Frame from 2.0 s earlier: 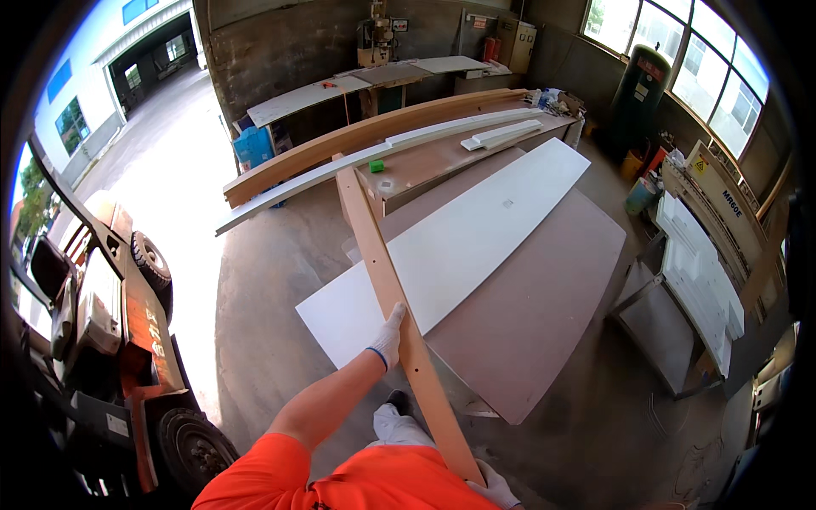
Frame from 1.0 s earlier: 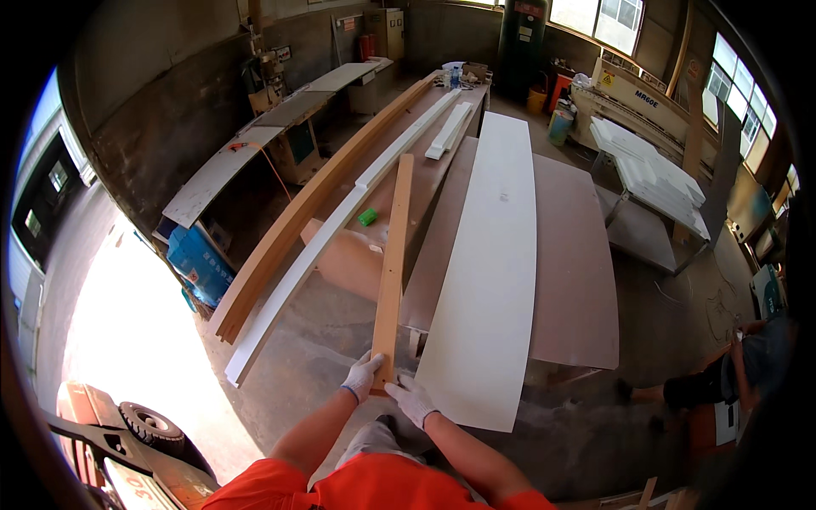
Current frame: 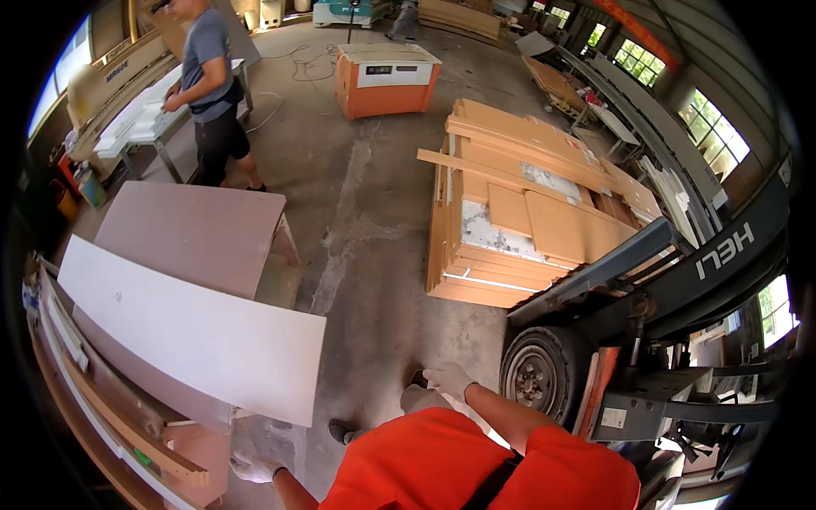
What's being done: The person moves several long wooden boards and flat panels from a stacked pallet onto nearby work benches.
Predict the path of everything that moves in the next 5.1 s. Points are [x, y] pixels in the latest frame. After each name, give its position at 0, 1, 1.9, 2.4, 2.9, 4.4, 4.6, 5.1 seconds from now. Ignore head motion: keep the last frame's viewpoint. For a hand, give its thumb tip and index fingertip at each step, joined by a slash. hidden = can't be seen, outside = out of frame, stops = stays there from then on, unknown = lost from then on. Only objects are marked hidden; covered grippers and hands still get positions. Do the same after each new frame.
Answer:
single long wooden strip: [516, 180] [516, 180] [537, 161] [541, 133] [538, 146] hidden hidden hidden
bundle of long wooden boards: [529, 148] [529, 148] [529, 148] [529, 148] [528, 145] [476, 139] [468, 138] [479, 117]
left hand: [233, 449]/[228, 455] [415, 181]/[414, 164] [408, 145]/[411, 143] [419, 118]/[424, 115] [454, 129]/[455, 130] [353, 159]/[352, 133] [355, 164]/[358, 137] [387, 215]/[368, 176]
right hand: [424, 375]/[424, 378] [474, 259]/[471, 267] [481, 160]/[479, 164] [484, 128]/[482, 134] [507, 139]/[508, 150] [489, 159]/[471, 144] [498, 147]/[484, 139] [504, 96]/[488, 86]

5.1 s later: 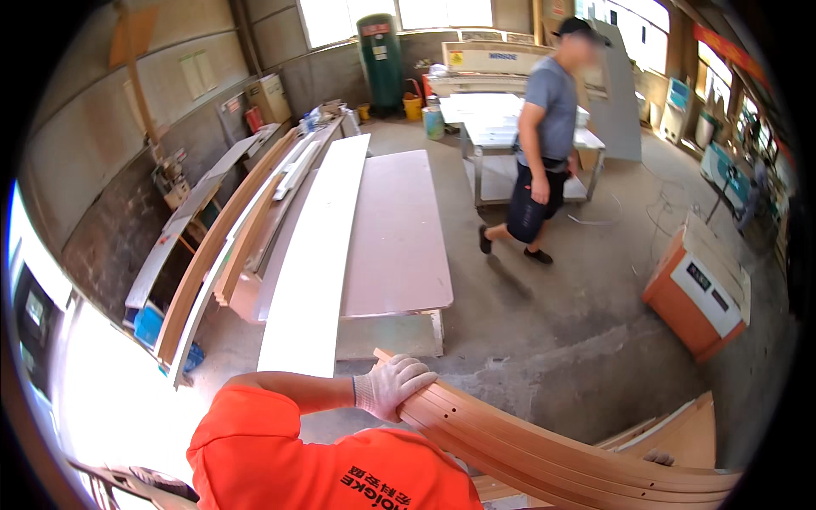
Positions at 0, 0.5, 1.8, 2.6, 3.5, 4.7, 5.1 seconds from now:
bundle of long wooden boards: [606, 479] [285, 451] [173, 278] [190, 260] [204, 262] [238, 212] [238, 212]
long narrow white boards: [219, 265] [219, 265] [219, 265] [219, 265] [224, 261] [242, 227] [242, 227]
left hand: [409, 410]/[436, 374] [278, 454]/[259, 414] [148, 419]/[162, 416] [167, 340]/[178, 345] [187, 350]/[192, 354] [272, 361]/[278, 346] [358, 365]/[368, 352]
right hand: [671, 488]/[688, 452] [495, 467]/[469, 374] [187, 297]/[193, 301] [175, 321]/[187, 327] [216, 341]/[220, 350] [319, 439]/[317, 441] [383, 508]/[380, 505]

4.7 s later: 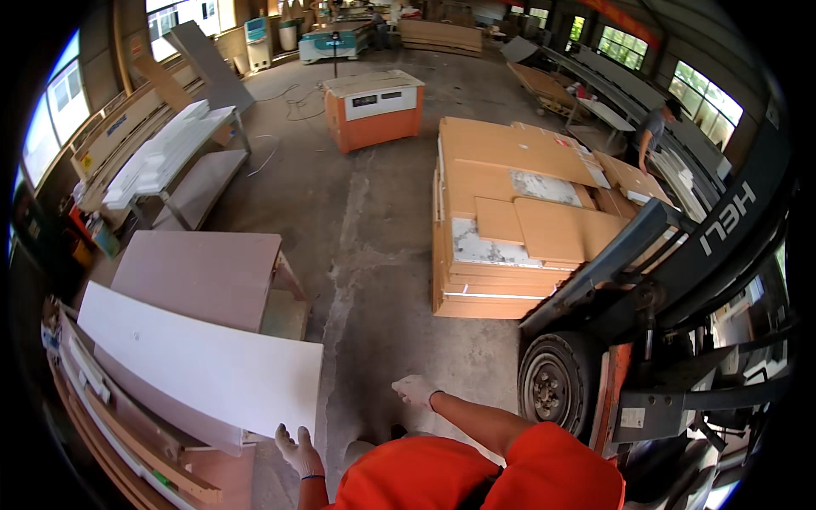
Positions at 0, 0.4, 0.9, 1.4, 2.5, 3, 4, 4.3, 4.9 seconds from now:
wide wooden panel with rounded corner: [574, 229] [574, 229] [574, 229] [593, 217] [497, 217] [478, 225] [440, 227] [418, 204] [404, 207]
short flat white strip: hidden hidden [673, 225] [673, 225] [598, 181] [567, 177] [537, 224] [488, 180] [265, 273]
left hand: [299, 432]/[280, 427] [312, 332]/[300, 326] [415, 245]/[411, 239] [484, 240]/[482, 244] [320, 204]/[321, 215] [275, 211]/[268, 226] [445, 233]/[434, 240] [460, 231]/[457, 237] [293, 320]/[291, 321]
right hand: [393, 386]/[396, 393] [464, 324]/[461, 330] [526, 289]/[515, 297] [539, 269]/[530, 274] [477, 256]/[465, 264] [463, 259]/[467, 274] [549, 237]/[548, 230] [468, 237]/[457, 227] [428, 256]/[419, 241]

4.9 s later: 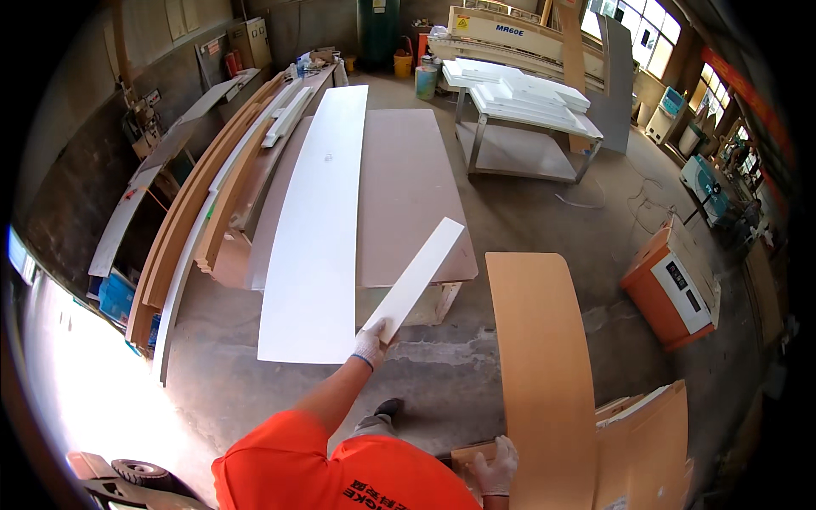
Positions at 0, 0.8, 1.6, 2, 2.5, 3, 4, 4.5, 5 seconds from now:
wide wooden panel with rounded corner: [548, 408] [552, 430] [494, 428] [466, 388] [485, 342] [419, 289] [389, 263] [362, 217] [318, 192]
short flat white strip: [414, 278] [402, 233] stops
left hand: [384, 320]/[386, 317] [503, 388]/[497, 395] [416, 340]/[422, 347] [384, 324]/[392, 330] [428, 381]/[449, 383] [438, 317]/[462, 317] [357, 286]/[375, 280] [303, 232]/[339, 237] [292, 252]/[299, 257]
right hand: [480, 455]/[498, 442] [499, 508]/[515, 504] [538, 483]/[556, 480] [545, 461]/[544, 473] [574, 416]/[582, 415] [520, 464]/[507, 446] [515, 370]/[528, 393] [457, 275]/[466, 299] [378, 306]/[384, 318]

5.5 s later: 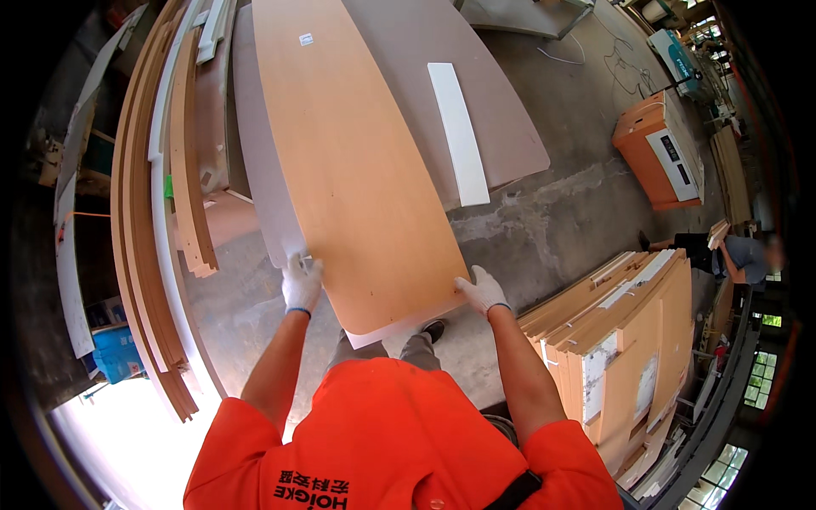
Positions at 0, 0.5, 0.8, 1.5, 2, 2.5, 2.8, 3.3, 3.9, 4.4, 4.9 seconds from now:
wide wooden panel with rounded corner: [342, 147] [341, 126] [359, 141] [412, 94] stops
long rectangular wooden panel: hidden hidden hidden [622, 427] [621, 426] [630, 415] [647, 399] [652, 359] [693, 263] [688, 225] [683, 192]
left hand: [317, 259]/[298, 253] [334, 284]/[326, 284] [321, 271]/[323, 275] [460, 213]/[461, 188] [593, 205]/[602, 192] [606, 326]/[599, 323] [609, 311]/[599, 311] [600, 214]/[592, 215] [667, 191]/[666, 188] [666, 151]/[664, 152] [674, 150]/[672, 154]
right hand: [459, 278]/[473, 269] [442, 281]/[452, 275] [442, 292]/[452, 282] [534, 335]/[530, 337] [590, 368]/[583, 366] [593, 369]/[588, 362] [593, 326]/[583, 317] [612, 326]/[602, 318] [661, 247]/[659, 243] [681, 275]/[684, 284] [683, 248]/[676, 263]

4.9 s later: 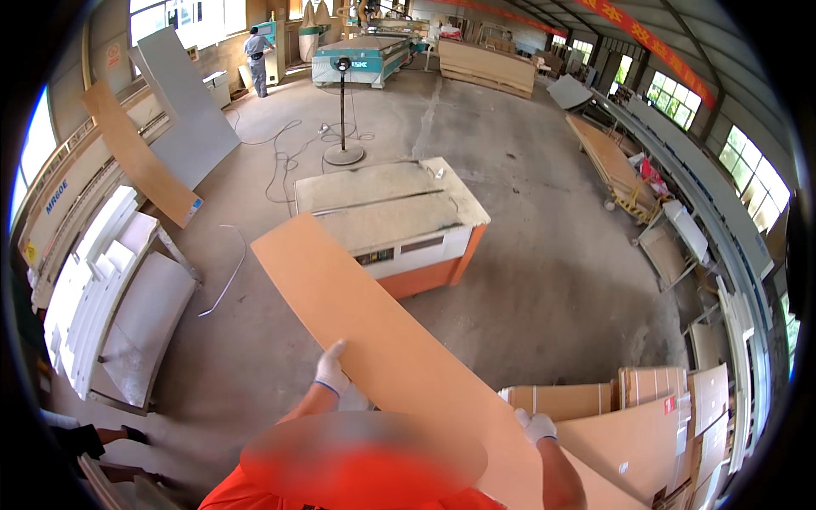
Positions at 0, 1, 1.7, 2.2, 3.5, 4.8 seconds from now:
long rectangular wooden panel: [427, 376] [423, 240] [407, 239] [394, 217] [419, 252] [434, 349]
left hand: [342, 344]/[352, 342] [374, 249]/[385, 263] [316, 252]/[326, 268] [363, 272]/[367, 290] [389, 251]/[395, 270] [402, 463]/[391, 460]
right hand: [518, 414]/[528, 429] [500, 340]/[504, 360] [450, 299]/[451, 321] [428, 288]/[430, 312] [403, 339]/[418, 354] [294, 497]/[291, 502]

